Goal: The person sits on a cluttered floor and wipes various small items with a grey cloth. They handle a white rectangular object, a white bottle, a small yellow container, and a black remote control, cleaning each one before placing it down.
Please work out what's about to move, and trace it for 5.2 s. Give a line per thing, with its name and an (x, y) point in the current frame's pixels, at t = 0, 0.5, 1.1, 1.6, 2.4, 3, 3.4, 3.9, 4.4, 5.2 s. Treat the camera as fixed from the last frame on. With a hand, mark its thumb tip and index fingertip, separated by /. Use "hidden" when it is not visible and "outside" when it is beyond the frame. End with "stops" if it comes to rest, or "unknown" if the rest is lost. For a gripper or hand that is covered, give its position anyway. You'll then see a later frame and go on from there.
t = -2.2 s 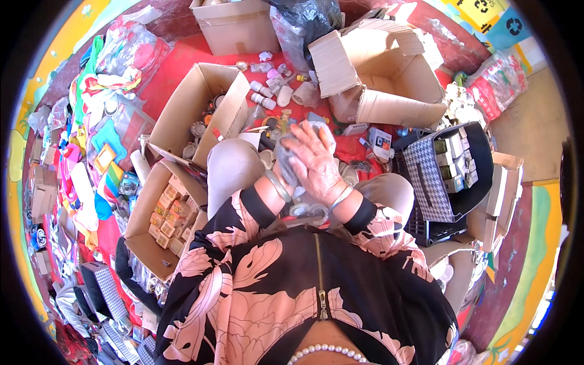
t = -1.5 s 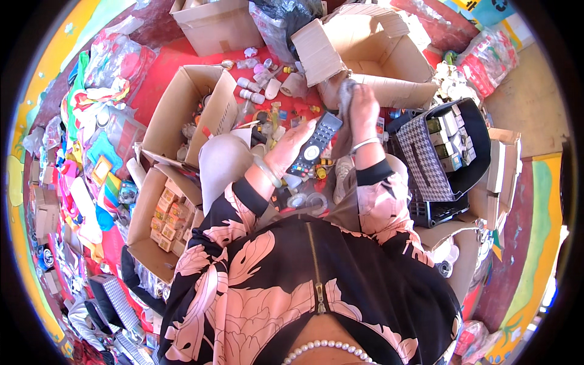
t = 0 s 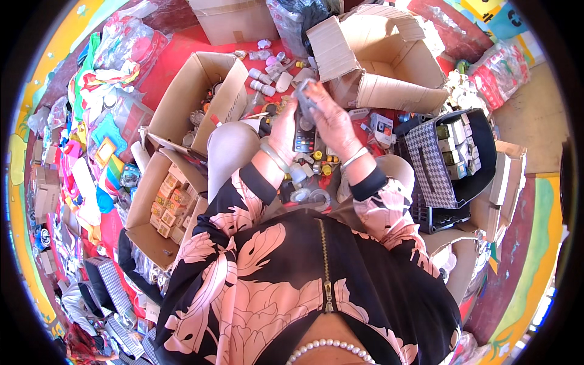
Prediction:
black remote control: (305, 128) (291, 112) (306, 117) (317, 144) (289, 115) (294, 109) (299, 117) (307, 115) (315, 143) (297, 123)
grey cloth: (306, 100) (313, 179) (327, 136) (329, 112) (293, 162) (300, 145) (306, 134) (302, 140) (356, 105) (297, 164)
left hand: (290, 94)/(310, 95) (279, 90)/(293, 92) (292, 98)/(316, 104) (316, 113)/(329, 119) (266, 91)/(289, 94) (273, 93)/(293, 96) (293, 98)/(302, 102) (296, 98)/(312, 94) (305, 106)/(334, 107) (281, 95)/(297, 89)
right hand: (315, 110)/(308, 93) (322, 162)/(311, 149) (321, 156)/(311, 144) (338, 95)/(333, 81) (297, 169)/(290, 156) (302, 138)/(313, 118) (315, 146)/(315, 125) (313, 151)/(306, 136) (373, 84)/(376, 76) (320, 169)/(301, 168)

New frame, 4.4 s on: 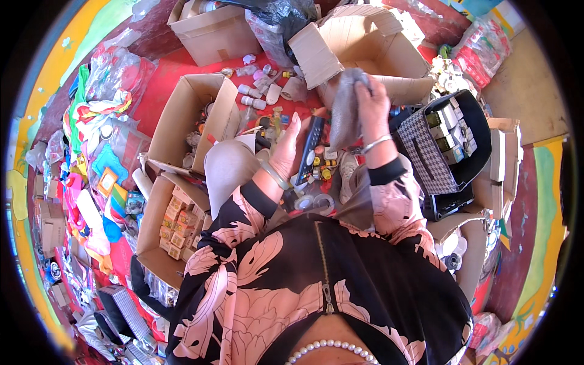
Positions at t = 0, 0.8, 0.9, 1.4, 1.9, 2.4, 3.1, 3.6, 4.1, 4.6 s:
black remote control: (310, 149) (291, 132) (284, 132) (245, 156) (194, 201) (160, 256) (168, 279) (183, 279) (187, 267) (212, 351)
grey cloth: (345, 108) (297, 170) (302, 178) (265, 184) (221, 222) (192, 273) (185, 231) (150, 264) (164, 245) (210, 192)
left hand: (297, 115)/(324, 112) (273, 107)/(287, 99) (262, 105)/(278, 96) (213, 137)/(230, 119) (155, 192)/(167, 169) (128, 256)/(134, 237) (138, 282)/(135, 258) (150, 276)/(155, 251) (150, 262)/(162, 240) (202, 360)/(199, 351)
right hand: (359, 84)/(361, 76) (319, 173)/(300, 174) (325, 180)/(307, 184) (286, 187)/(263, 189) (238, 224)/(214, 236) (203, 274)/(187, 286) (189, 226)/(167, 239) (164, 259)/(136, 274) (180, 242)/(155, 256) (197, 189)/(181, 187)

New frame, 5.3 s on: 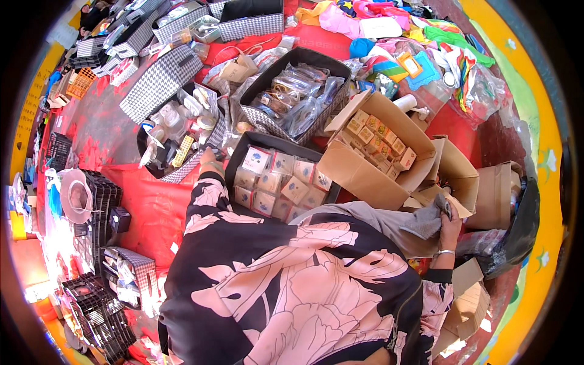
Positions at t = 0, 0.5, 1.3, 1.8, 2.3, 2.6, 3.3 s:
grey cloth: (427, 219) (431, 222) (438, 220) (451, 188) (400, 176) (413, 187) hidden
left hand: (211, 146)/(215, 146) (209, 123)/(217, 124) (420, 203)/(418, 202) (468, 181)/(459, 184) (388, 164)/(382, 157) (411, 171)/(407, 164) (427, 240)/(432, 243)
right hand: (442, 213)/(447, 199) (444, 220)/(450, 208) (464, 242)/(463, 234) (454, 255)/(455, 250) (434, 291)/(435, 286) (416, 315)/(421, 312) (378, 336)/(383, 332)

